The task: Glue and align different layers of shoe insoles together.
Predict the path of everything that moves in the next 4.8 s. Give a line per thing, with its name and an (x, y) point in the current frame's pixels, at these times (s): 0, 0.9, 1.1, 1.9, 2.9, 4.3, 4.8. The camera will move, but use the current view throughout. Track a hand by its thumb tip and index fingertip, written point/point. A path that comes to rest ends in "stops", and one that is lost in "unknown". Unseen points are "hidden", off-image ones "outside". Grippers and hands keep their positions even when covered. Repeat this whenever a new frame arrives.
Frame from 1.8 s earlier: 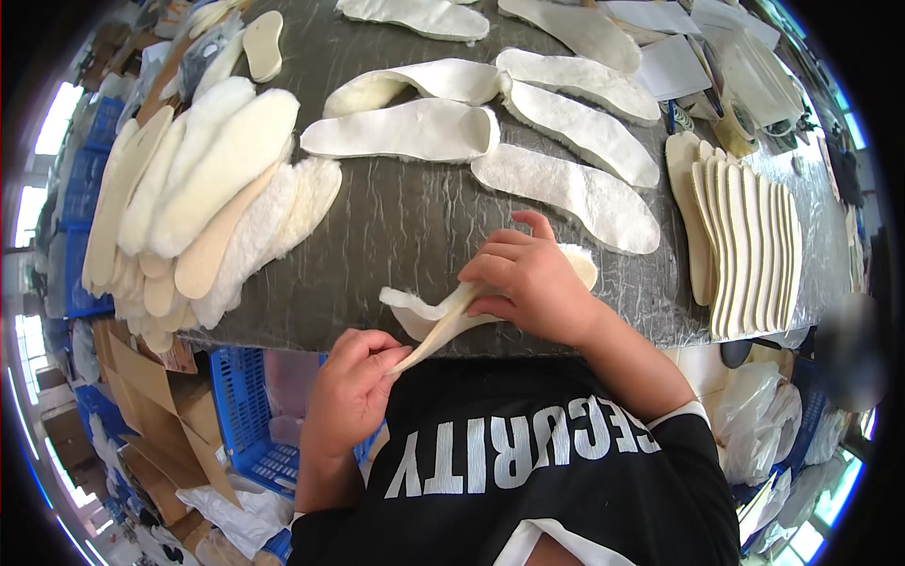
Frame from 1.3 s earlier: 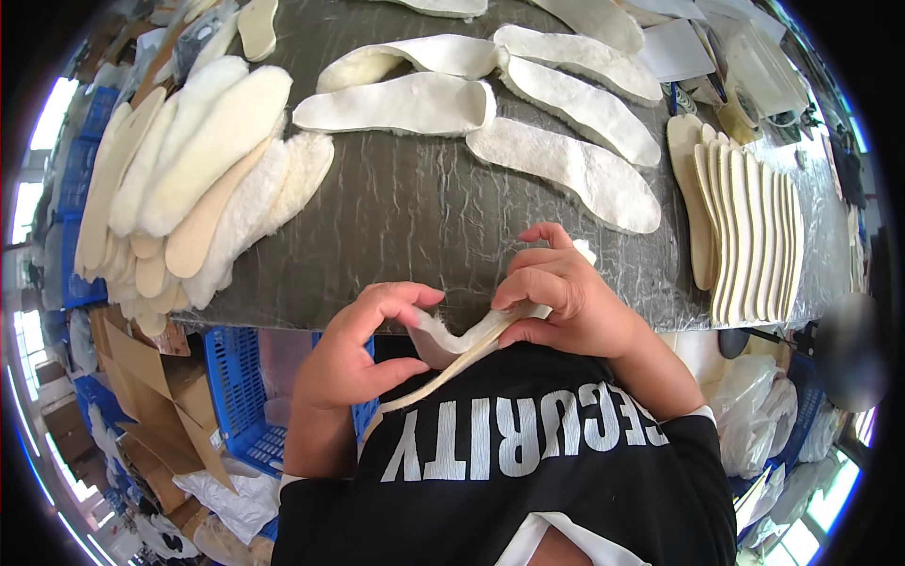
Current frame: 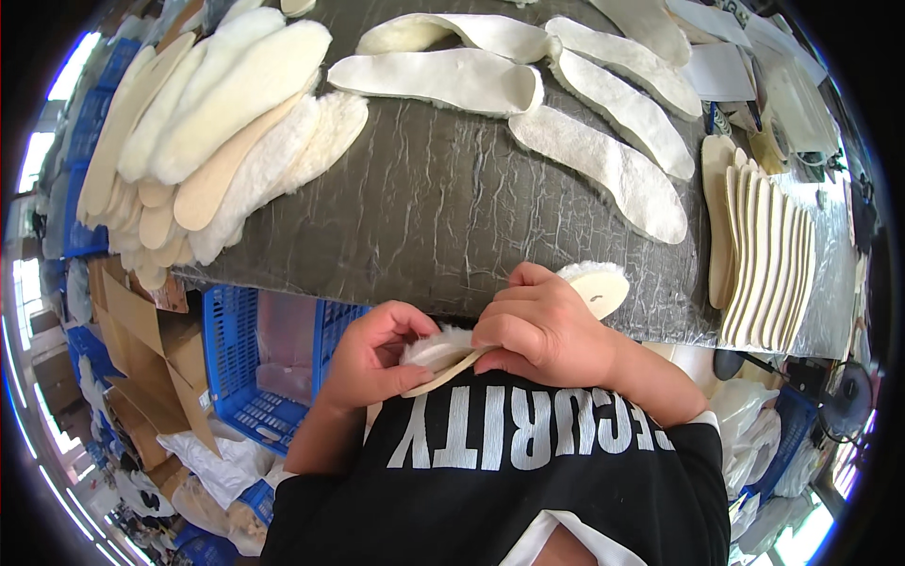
white fleece insole with felt backing: (502, 328) (502, 333) (502, 334) (510, 337) (518, 330) (579, 282) (546, 303)
left hand: (436, 374)/(430, 338) (429, 381)/(415, 371) (432, 384)/(418, 375) (443, 378)/(422, 374) (465, 353)/(460, 341) (528, 204)/(530, 202) (489, 204)/(478, 200)
right hand: (479, 374)/(483, 343) (482, 366)/(473, 339) (482, 365)/(476, 348) (465, 375)/(453, 351) (509, 335)/(504, 321) (603, 164)/(523, 175) (498, 178)/(472, 201)

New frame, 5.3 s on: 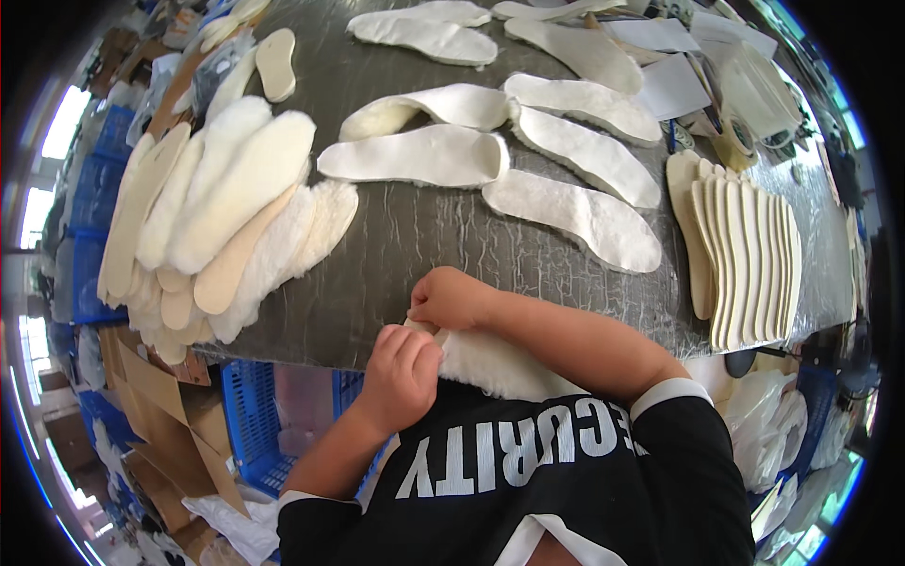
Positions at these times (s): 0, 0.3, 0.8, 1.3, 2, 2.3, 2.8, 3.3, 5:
white fleece insole with felt backing: (492, 362) (474, 354) (480, 329) (486, 334) (486, 330) (488, 326) (461, 325) (480, 335) (498, 334)
left hand: (439, 364)/(440, 364) (412, 349)/(406, 347) (387, 318)/(382, 315) (392, 327)/(387, 321) (395, 304)/(391, 302) (394, 300)/(390, 296) (408, 316)/(396, 316) (437, 355)/(383, 313) (471, 334)/(448, 332)
right hand: (410, 313)/(417, 312) (405, 294)/(402, 301) (463, 365)/(454, 350) (478, 384)/(463, 373) (469, 382)/(433, 360) (470, 376)/(436, 350) (451, 343)/(432, 308) (487, 327)/(474, 314) (505, 323)/(510, 308)

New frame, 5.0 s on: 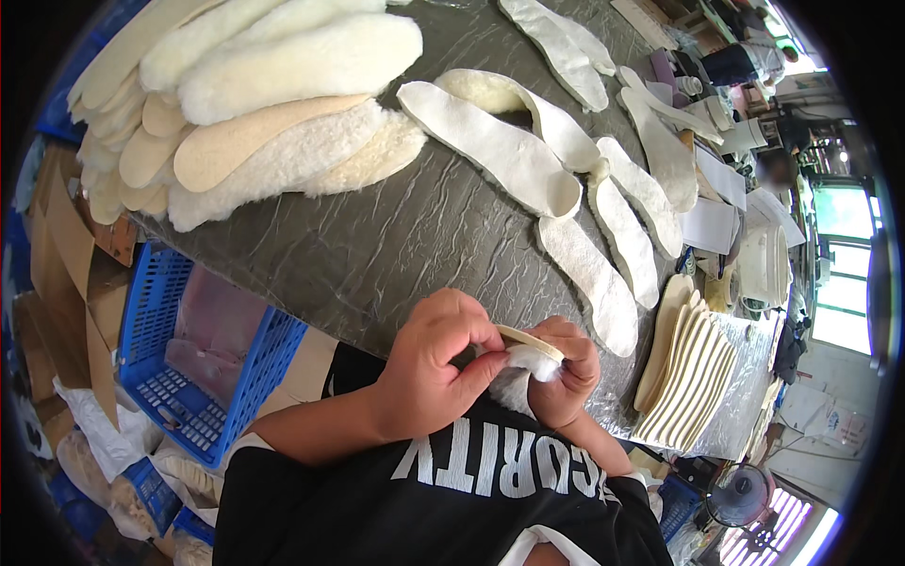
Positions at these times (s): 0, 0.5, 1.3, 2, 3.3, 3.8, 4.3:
white fleece insole with felt backing: (520, 368) (507, 366) (597, 337) (556, 350) (572, 365) (576, 382) (539, 366)
left hand: (499, 358)/(488, 350) (486, 335)/(475, 339) (569, 354)/(580, 328) (571, 367)/(590, 362) (617, 332)/(632, 327) (600, 311)/(614, 330) (565, 253)/(560, 240)
right hand: (518, 356)/(536, 348) (514, 357)/(529, 353) (655, 351)/(647, 316) (605, 377)/(618, 364) (599, 337)/(601, 316) (581, 356)/(592, 325) (558, 348)/(553, 316)

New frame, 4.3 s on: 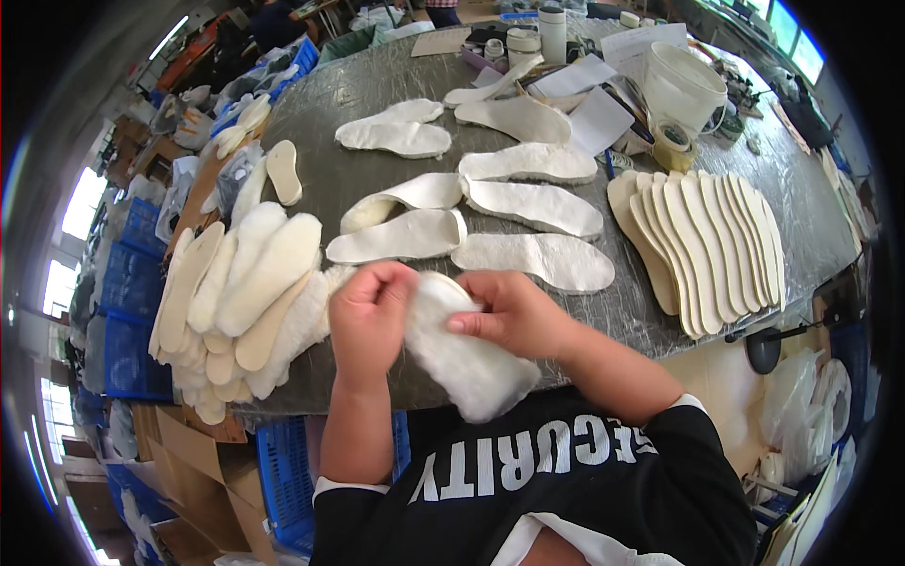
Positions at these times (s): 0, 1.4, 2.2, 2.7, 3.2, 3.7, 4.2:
white fleece insole with felt backing: (464, 347) (226, 263) (211, 264) stops
white fleece insole layer: (534, 258) (534, 258) (534, 258) (540, 307) (519, 306) (574, 304) (574, 304)
cream felt insole marked 6: (772, 241) (772, 241) (772, 241) (772, 241) (772, 241) (772, 248) (808, 150)
left hand: (406, 274)/(403, 270) (205, 302)/(196, 300) (469, 303)/(468, 290) (478, 343)/(487, 330) (417, 322)/(412, 315) (359, 287)/(361, 281) (593, 312)/(594, 290)
right hand: (454, 327)/(451, 310) (550, 323)/(549, 298) (547, 315)/(549, 300) (592, 326)/(605, 305) (602, 321)/(608, 300) (770, 307)/(767, 287) (832, 218)/(834, 211)

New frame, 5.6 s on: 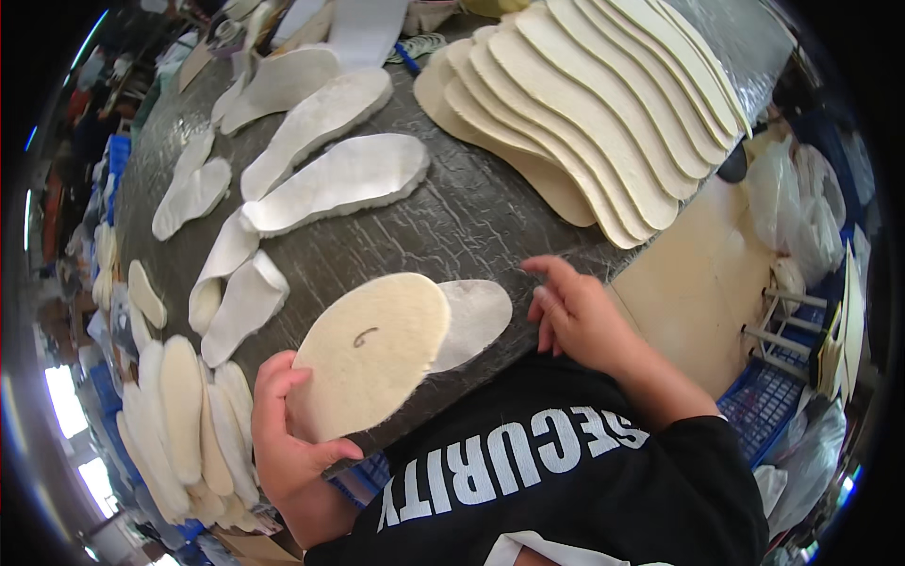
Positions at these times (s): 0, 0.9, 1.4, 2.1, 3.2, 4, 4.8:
white fleece insole layer: (460, 325) (460, 325) (460, 325) (460, 325) (460, 325) (427, 352) (412, 349)
cream felt insole marked 6: (362, 361) (424, 345) (426, 344) (427, 340) (415, 320) (407, 312) (405, 303)
left hand: (374, 459)/(312, 371) (406, 425)/(368, 356) (407, 423)/(370, 356) (405, 414)/(372, 350) (404, 379)/(366, 324) (398, 370)/(366, 324) (398, 359)/(365, 305)
right hand: (537, 294)/(524, 271) (520, 332)/(491, 300) (517, 329)/(492, 304) (516, 326)/(487, 297) (498, 321)/(471, 249) (457, 395)/(433, 373) (441, 405)/(415, 373)

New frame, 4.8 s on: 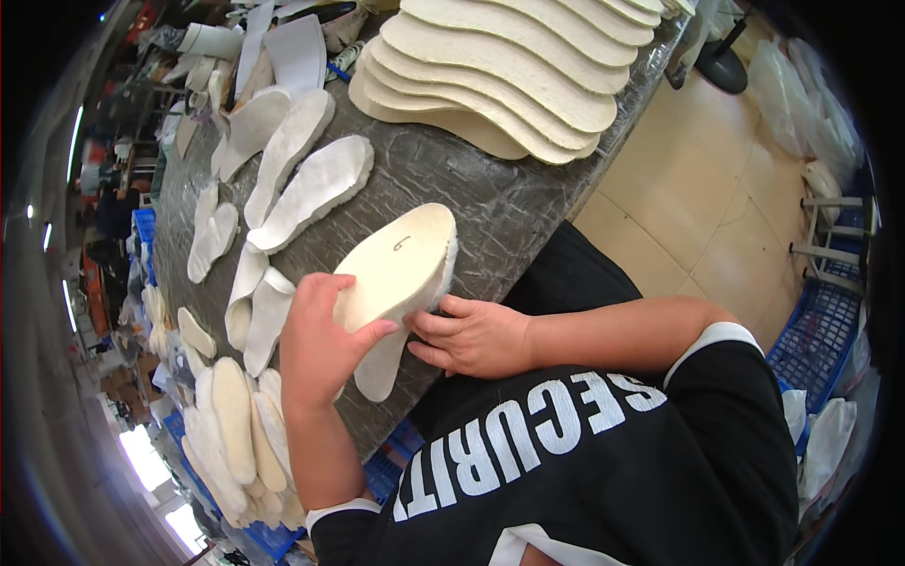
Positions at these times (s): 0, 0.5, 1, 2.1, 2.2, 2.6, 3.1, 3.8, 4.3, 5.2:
white fleece insole layer: (407, 320) (411, 316) (412, 315) hidden hidden (352, 306) (368, 297) (373, 278) (360, 279) (345, 289)
cream felt insole marked 6: (386, 277) (397, 278) (399, 277) (394, 285) (398, 287) (402, 302) (421, 294) (404, 320) (406, 290) (408, 281)
left hand: (387, 329)/(347, 286) (410, 338)/(365, 294) (411, 336)/(366, 294) (414, 337)/(374, 295) (419, 340)/(375, 295) (386, 362)/(358, 336) (385, 364)/(374, 351) (381, 382)/(372, 374) (370, 340)/(359, 330) (351, 307)/(357, 309)
right hand: (449, 371)/(416, 343) (450, 371)/(429, 353) (454, 358)/(427, 333) (447, 306)/(396, 254) (445, 300)/(375, 241) (476, 298)/(397, 240) (485, 310)/(431, 242) (433, 259)/(435, 241) (434, 264)/(432, 247) (425, 327)/(364, 309)

